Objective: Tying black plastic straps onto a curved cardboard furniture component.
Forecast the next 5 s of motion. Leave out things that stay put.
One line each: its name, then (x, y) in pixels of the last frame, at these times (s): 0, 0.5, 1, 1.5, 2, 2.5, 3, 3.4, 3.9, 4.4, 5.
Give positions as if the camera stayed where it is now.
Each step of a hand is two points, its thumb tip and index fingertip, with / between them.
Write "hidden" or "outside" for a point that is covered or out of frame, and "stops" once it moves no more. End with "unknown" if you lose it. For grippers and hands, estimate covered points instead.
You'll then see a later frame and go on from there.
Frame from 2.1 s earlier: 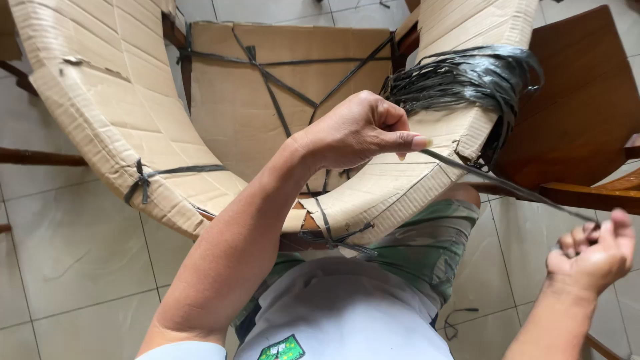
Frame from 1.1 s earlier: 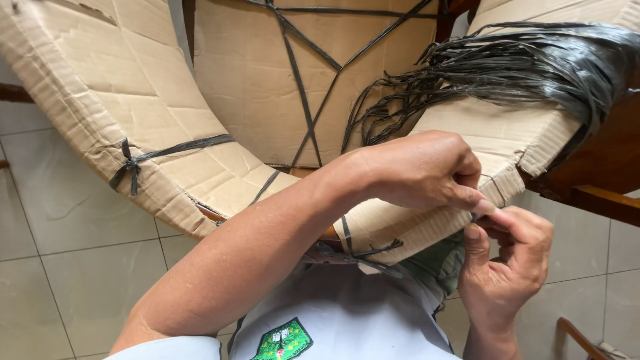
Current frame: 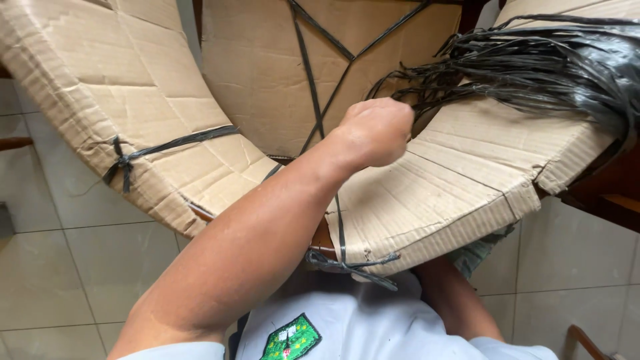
black plastic strap: hidden hidden (418, 178) (496, 332) (542, 318) (536, 310) (568, 346) (580, 338) (534, 318) (502, 292) (497, 280)
left hand: (400, 134)/(392, 143) (348, 174)/(348, 165) (464, 180)/(453, 180) (497, 331)/(490, 309) (509, 326)/(504, 304) (523, 324)/(516, 305) (544, 334)/(485, 314) (533, 316)/(489, 301) (533, 303)/(505, 297) (530, 265)/(494, 271) (509, 349)/(509, 277)
right hand: (427, 225)/(429, 220) (404, 194)/(411, 184) (441, 248)/(435, 257) (504, 336)/(494, 331) outside/(602, 307) (582, 345)/(535, 328) outside outside (512, 296)/(568, 299) (481, 280)/(498, 277) (518, 282)/(504, 274)

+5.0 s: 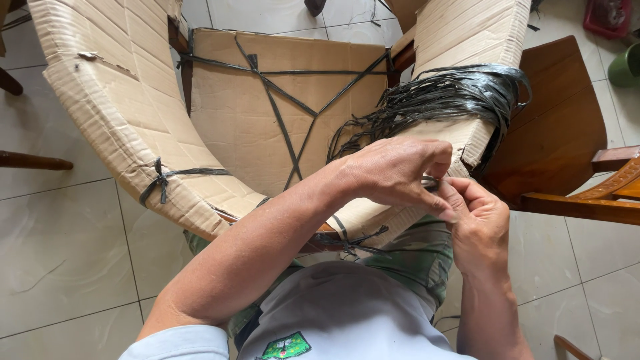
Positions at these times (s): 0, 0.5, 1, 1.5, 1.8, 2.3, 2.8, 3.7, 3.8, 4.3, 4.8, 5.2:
black plastic strap: (430, 183) (432, 186) (435, 186) (438, 186) (435, 186) (442, 213) (443, 223) (460, 191) (457, 187) (444, 184) (442, 179) (442, 178)
left hand: (448, 216)/(436, 179) (430, 194)/(414, 185) (431, 197)/(411, 194) (439, 189)/(423, 203) (433, 187)/(418, 199) (425, 188)/(400, 194) (447, 202)/(429, 213) (437, 210)/(437, 206) (435, 210)/(436, 205) (435, 209)/(435, 204) (447, 200)/(437, 199) (446, 194)/(437, 195)
right hand: (442, 182)/(434, 182) (438, 185)/(433, 187) (440, 185)/(434, 187) (440, 186)/(435, 189) (438, 188)/(434, 191) (466, 241)/(456, 250) (447, 239)/(437, 248) (489, 217)/(480, 182) (464, 201)/(464, 185) (445, 206)/(447, 203) (438, 209)/(453, 190) (440, 201)/(451, 200)

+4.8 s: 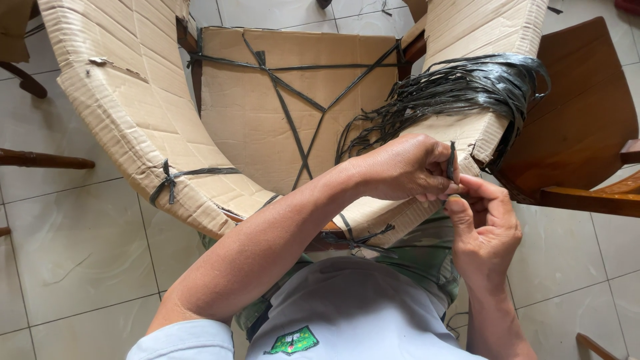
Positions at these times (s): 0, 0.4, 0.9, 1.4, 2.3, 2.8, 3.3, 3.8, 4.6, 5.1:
black plastic strap: (451, 170) (451, 169) (461, 169) (453, 182) (451, 193) (451, 201) (450, 198) (449, 181) stops
left hand: (456, 191)/(446, 191) (455, 186)/(446, 187) (449, 180)/(452, 160) (443, 191)/(449, 164) (439, 192)/(457, 164) (436, 194)/(468, 180) (443, 181)/(447, 179) (442, 198)/(449, 191) (443, 201)/(445, 196) (445, 198)/(442, 198)
right hand: (448, 201)/(463, 181) (450, 193)/(461, 192) (459, 184)/(466, 187) (455, 185)/(455, 180) (453, 189)/(453, 186) (455, 191)/(449, 197) (455, 189)/(442, 199) (448, 194)/(438, 202) (444, 194)/(436, 204) (442, 198)/(438, 202)

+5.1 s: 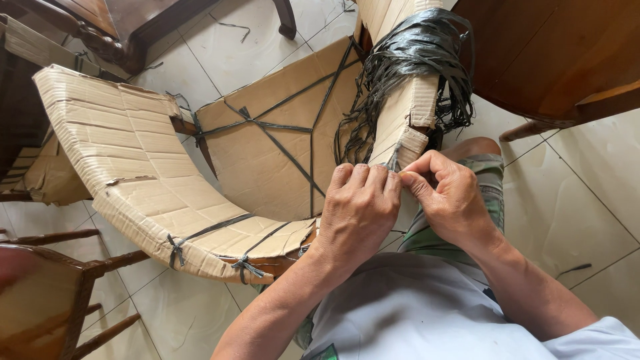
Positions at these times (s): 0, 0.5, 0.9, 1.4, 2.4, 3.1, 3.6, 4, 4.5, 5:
black plastic strap: (393, 163) (402, 176) (385, 163) stops
black plastic strap: hidden hidden hidden hidden (290, 170) (405, 210) (396, 163) (378, 130) (405, 137) (432, 172)
left hand: (390, 178)/(388, 179) (380, 183)/(378, 173) (317, 105)/(308, 130) (296, 107)/(296, 140) (293, 98)/(285, 118) (406, 233)/(391, 218) (351, 138)/(349, 157) (242, 79)/(254, 108) (258, 115)/(271, 109) (303, 137)/(303, 149)
right hand: (400, 176)/(402, 180) (421, 173)/(422, 183) (421, 211)/(417, 211) (379, 224)/(379, 221) (358, 229)/(357, 212) (429, 212)/(425, 204) (460, 190)/(450, 201) (520, 182)/(509, 191) (560, 179)/(549, 198) (571, 188)/(561, 197)

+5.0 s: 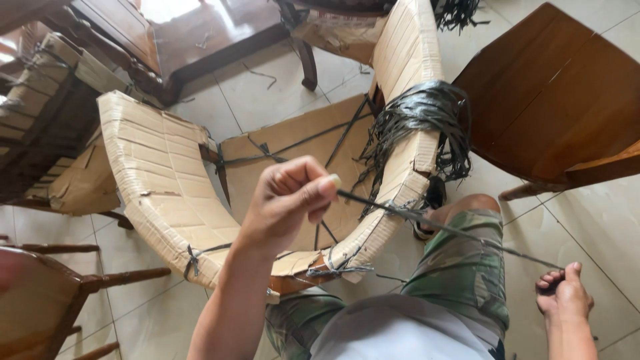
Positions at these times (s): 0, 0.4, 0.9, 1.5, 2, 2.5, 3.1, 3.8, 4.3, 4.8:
black plastic strap: (440, 228) (421, 259) (454, 218) (361, 218) (359, 223) (357, 208) (331, 197) (361, 280) (367, 267) (371, 263)
left hand: (331, 186)/(328, 195) (415, 255)/(411, 252) (378, 178)/(377, 183) (347, 220)/(358, 212) (358, 224)/(357, 201) (343, 186)/(342, 191) (300, 146)/(297, 151) (343, 286)/(361, 279) (364, 274)/(362, 272) (360, 271)/(359, 271)
right hand: (578, 262)/(568, 270) (486, 253)/(464, 209) (457, 230)/(448, 232) (374, 230)/(368, 237) (370, 232)/(365, 237) (384, 246)/(379, 248) (392, 276)/(382, 275) (363, 297)/(366, 301) (369, 270)/(367, 270) (367, 263)/(367, 266)

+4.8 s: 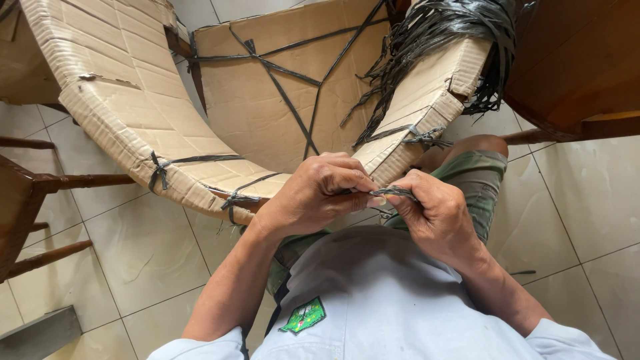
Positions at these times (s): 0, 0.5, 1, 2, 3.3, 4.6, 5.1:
black plastic strap: (392, 192) (400, 194) (400, 198) (389, 181) (373, 169) (377, 179) (374, 179)
left hand: (378, 200)/(378, 201) (379, 208)/(377, 204) (384, 207)/(378, 202) (375, 192)/(370, 191) (376, 182)/(365, 189) (375, 182)/(366, 191) (371, 179)/(364, 187)
right hand: (387, 192)/(384, 196) (396, 191)/(394, 206) (392, 198)/(395, 213) (394, 190)/(395, 209) (379, 205)/(378, 168) (403, 190)/(393, 201) (376, 192)/(379, 160)

